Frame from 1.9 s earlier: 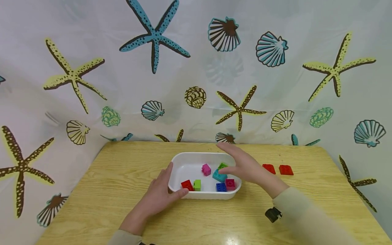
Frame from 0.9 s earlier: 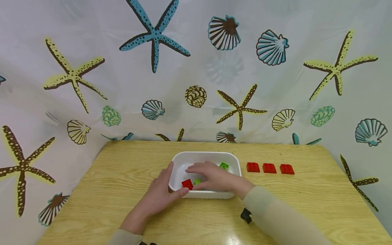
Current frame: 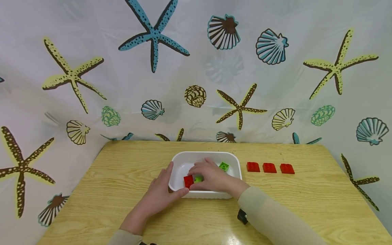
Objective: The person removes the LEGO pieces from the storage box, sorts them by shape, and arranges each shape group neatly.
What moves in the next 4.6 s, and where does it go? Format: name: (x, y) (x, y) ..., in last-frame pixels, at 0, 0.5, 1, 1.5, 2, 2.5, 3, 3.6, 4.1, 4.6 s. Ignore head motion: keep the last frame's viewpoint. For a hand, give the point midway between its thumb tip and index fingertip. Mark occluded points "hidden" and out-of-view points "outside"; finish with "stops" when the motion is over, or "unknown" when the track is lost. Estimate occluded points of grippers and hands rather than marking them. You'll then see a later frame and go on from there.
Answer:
red LEGO brick: (189, 181) (192, 175) (192, 175) (194, 177) (194, 177) (193, 175) (195, 172) (208, 166) (229, 162) (253, 161)
right hand: (180, 177) (182, 170) (182, 169) (181, 173) (179, 172) (181, 166) (185, 165) (196, 160) (216, 157) (239, 155)

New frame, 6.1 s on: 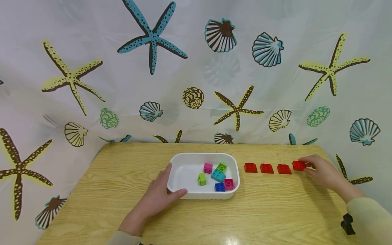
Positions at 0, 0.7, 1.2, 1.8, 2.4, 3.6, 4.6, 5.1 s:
right hand: (280, 162) (283, 165) (282, 164) (262, 152) (234, 154) (203, 167) (203, 170) (204, 173)

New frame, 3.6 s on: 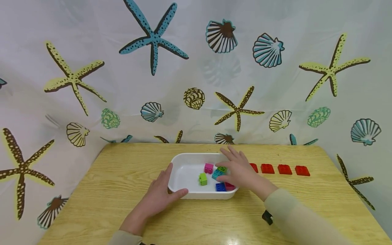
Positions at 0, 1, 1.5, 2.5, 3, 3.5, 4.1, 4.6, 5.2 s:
teal LEGO brick: (219, 175) (219, 175) (219, 175) (222, 168) (241, 165) (262, 164) (284, 162) (298, 162) (314, 165)
right hand: (204, 167) (203, 170) (205, 173) (208, 164) (225, 162) (243, 161) (263, 159) (276, 159) (291, 162)

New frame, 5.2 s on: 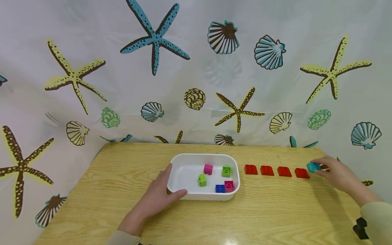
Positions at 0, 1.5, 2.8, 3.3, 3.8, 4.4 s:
teal LEGO brick: (314, 167) (318, 174) hidden (319, 175) stops
right hand: (291, 164) (295, 169) (269, 156) (244, 156) (220, 160) (197, 168)

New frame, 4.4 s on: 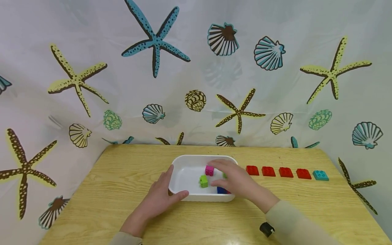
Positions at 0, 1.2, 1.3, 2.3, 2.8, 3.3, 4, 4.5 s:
lime green LEGO brick: (204, 181) (204, 180) (204, 180) (204, 177) (204, 175) (208, 170) (227, 168) (246, 170)
right hand: (198, 169) (190, 174) (190, 174) (191, 173) (191, 170) (194, 165) (213, 165) (231, 165)

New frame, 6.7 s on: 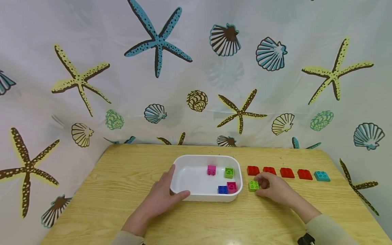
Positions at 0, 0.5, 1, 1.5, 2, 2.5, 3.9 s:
right hand: (238, 180) (232, 166) (208, 166) (200, 168) (198, 169) (196, 167) (198, 165)

